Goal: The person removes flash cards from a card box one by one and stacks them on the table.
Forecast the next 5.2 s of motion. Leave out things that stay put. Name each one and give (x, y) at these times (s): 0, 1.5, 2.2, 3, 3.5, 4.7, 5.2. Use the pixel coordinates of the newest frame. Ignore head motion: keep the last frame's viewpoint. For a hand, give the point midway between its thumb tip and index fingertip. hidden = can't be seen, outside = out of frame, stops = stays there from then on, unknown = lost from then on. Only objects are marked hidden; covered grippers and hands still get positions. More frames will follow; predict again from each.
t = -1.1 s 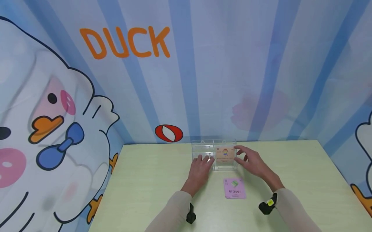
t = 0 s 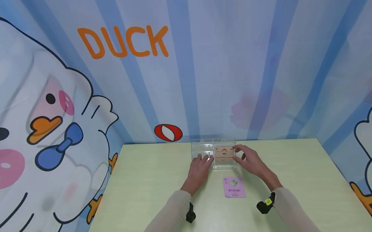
peach flash card with a child picture: (224, 153) (223, 153) (226, 152) (231, 156) (232, 162) (234, 185) (233, 187)
right hand: (229, 150) (224, 153) (226, 149) (230, 150) (231, 156) (233, 175) (232, 176)

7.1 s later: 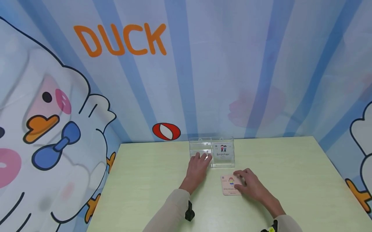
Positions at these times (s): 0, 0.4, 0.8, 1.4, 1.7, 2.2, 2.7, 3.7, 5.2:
right hand: (230, 174) (228, 167) (227, 157) (226, 149) (227, 148) (226, 148) (226, 148) (221, 149) (227, 150)

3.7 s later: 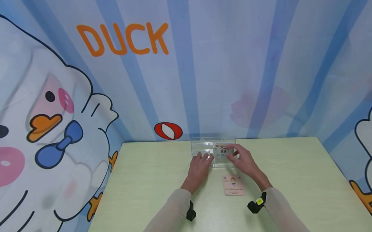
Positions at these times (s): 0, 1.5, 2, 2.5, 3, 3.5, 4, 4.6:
white 'brother' flash card: (223, 152) (230, 156) (232, 164) (232, 175) (233, 183) stops
right hand: (223, 149) (229, 150) (231, 157) (230, 166) (231, 172) stops

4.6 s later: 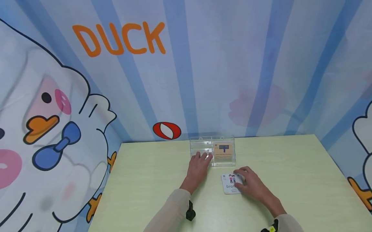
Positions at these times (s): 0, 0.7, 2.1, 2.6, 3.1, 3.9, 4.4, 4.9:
right hand: (230, 173) (230, 156) (227, 147) (228, 147) (228, 148) (223, 148) (223, 145) (225, 148)

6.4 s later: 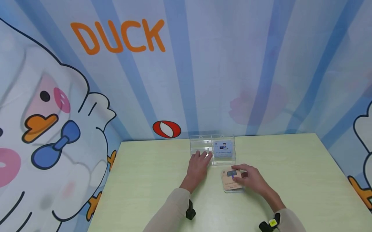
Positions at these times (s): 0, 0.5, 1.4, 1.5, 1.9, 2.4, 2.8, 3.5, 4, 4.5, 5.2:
right hand: (229, 169) (229, 170) (230, 172) (229, 172) (230, 171) (229, 158) (227, 149) (227, 146) (226, 146) (226, 146) (222, 147)

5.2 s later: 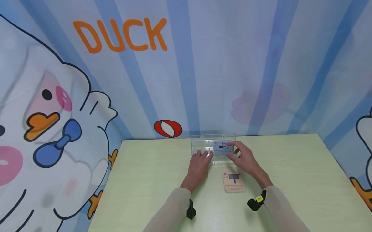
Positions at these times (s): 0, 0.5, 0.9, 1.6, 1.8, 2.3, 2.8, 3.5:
blue flash card with a person at a screen: (223, 148) (224, 147) (227, 148) (230, 153) (231, 158) (233, 170) (234, 178) (234, 181)
right hand: (224, 147) (225, 146) (228, 146) (230, 150) (231, 153) (232, 164) (233, 170) (233, 173)

